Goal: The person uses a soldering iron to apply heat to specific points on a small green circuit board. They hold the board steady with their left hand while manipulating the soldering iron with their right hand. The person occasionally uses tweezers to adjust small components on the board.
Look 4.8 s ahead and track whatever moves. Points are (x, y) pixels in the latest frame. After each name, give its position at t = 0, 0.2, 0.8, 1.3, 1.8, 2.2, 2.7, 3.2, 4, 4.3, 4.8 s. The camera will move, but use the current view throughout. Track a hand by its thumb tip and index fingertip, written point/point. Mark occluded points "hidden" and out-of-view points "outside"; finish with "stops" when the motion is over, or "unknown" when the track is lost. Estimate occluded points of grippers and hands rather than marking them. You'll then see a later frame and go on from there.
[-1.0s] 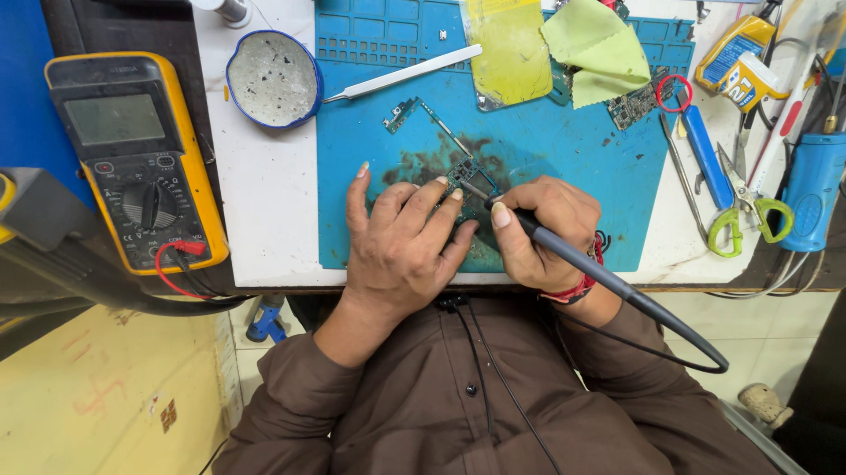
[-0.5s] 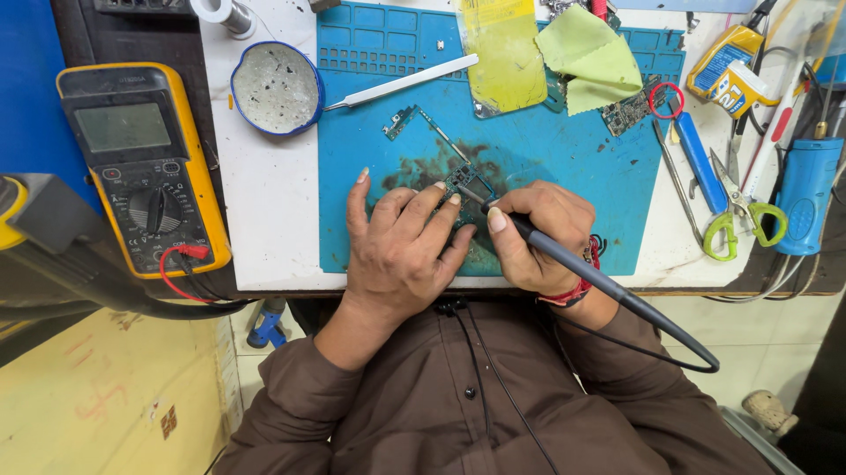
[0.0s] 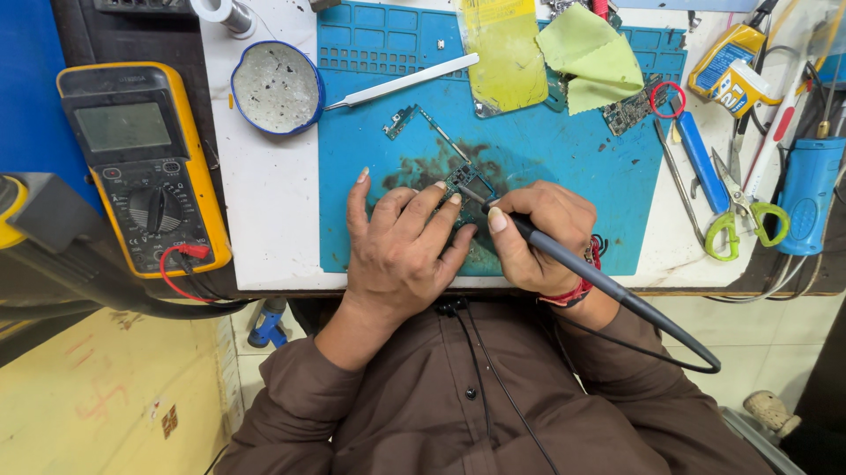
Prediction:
grey-handled soldering iron: (546, 244) (546, 244) (550, 243) (562, 246) (586, 267) (556, 276) (509, 246) (507, 233) (548, 227) (585, 233) (565, 243)
metal tweezers: (406, 80) (406, 80) (406, 80) (406, 80) (428, 86) (401, 80) (237, 190) (236, 137) (240, 150) (315, 195) (391, 210)
small green circuit board: (462, 177) (461, 177) (463, 185) (464, 192) (484, 239) (481, 228) (460, 202) (456, 191) stops
right hand: (495, 208)/(505, 209) (495, 208)/(505, 209) (499, 207)/(507, 210) (520, 210)/(527, 211) (553, 225)/(558, 206) (511, 243)/(532, 216) (467, 243)/(486, 193) (464, 230)/(483, 179) (514, 208)/(549, 170) (539, 202)/(555, 179) (517, 211)/(526, 210)

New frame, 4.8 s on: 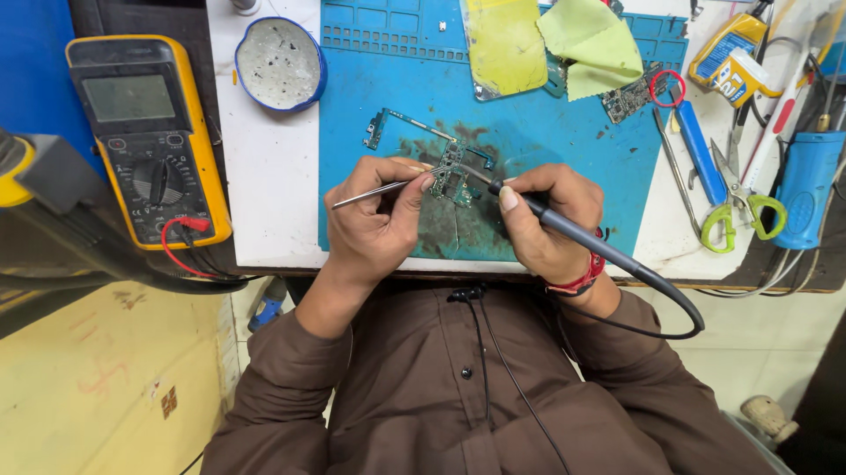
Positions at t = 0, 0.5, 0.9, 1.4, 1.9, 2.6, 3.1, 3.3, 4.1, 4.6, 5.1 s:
grey-handled soldering iron: (553, 220) (547, 215) (548, 217) (535, 225) (536, 225) (533, 227) (532, 225) (532, 224) (536, 208) (536, 221) (537, 221)
left hand: (426, 174)/(412, 173) (425, 169)/(408, 170) (414, 167)/(394, 166) stops
right hand: (507, 188)/(516, 187) (500, 184)/(510, 182) (500, 184)/(512, 187) (490, 190)/(503, 192) (491, 190)/(504, 194) (488, 191)/(502, 195) (486, 189)/(500, 191) (487, 189)/(499, 191) (488, 188)/(510, 172) (490, 195)/(501, 189) (490, 194)/(500, 190)

